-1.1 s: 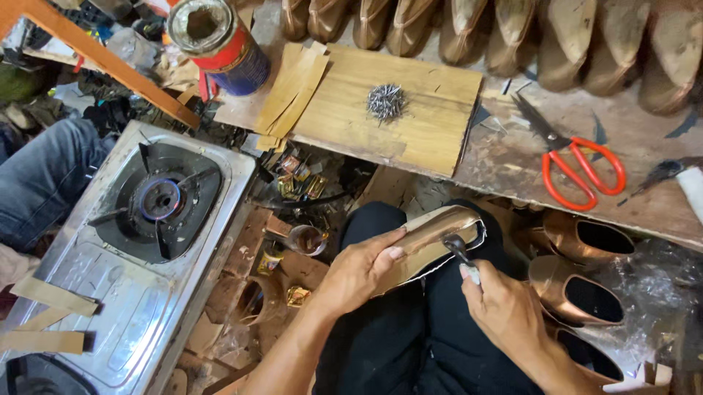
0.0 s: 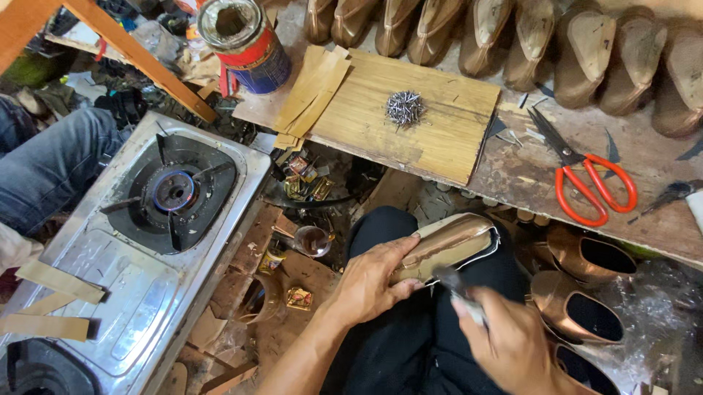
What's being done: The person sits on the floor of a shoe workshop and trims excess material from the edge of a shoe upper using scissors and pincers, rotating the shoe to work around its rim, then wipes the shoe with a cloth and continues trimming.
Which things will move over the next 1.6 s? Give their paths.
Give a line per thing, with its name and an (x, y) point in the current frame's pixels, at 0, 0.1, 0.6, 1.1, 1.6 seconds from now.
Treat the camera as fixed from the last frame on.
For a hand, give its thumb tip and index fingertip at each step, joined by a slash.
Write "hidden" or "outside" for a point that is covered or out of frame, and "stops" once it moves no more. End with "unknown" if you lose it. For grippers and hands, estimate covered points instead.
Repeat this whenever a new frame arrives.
metal pincers with white-wrapped handle: (459, 293) (456, 315) (444, 295) (426, 278) (430, 323)
left hand: (415, 289)/(414, 236) (414, 289)/(413, 236) (413, 287)/(413, 234) (411, 284)/(412, 230) (480, 238)/(475, 205)
right hand: (456, 302)/(466, 291) (445, 302)/(457, 291) (440, 306)/(448, 293) (436, 296)/(449, 296) (438, 338)/(436, 306)

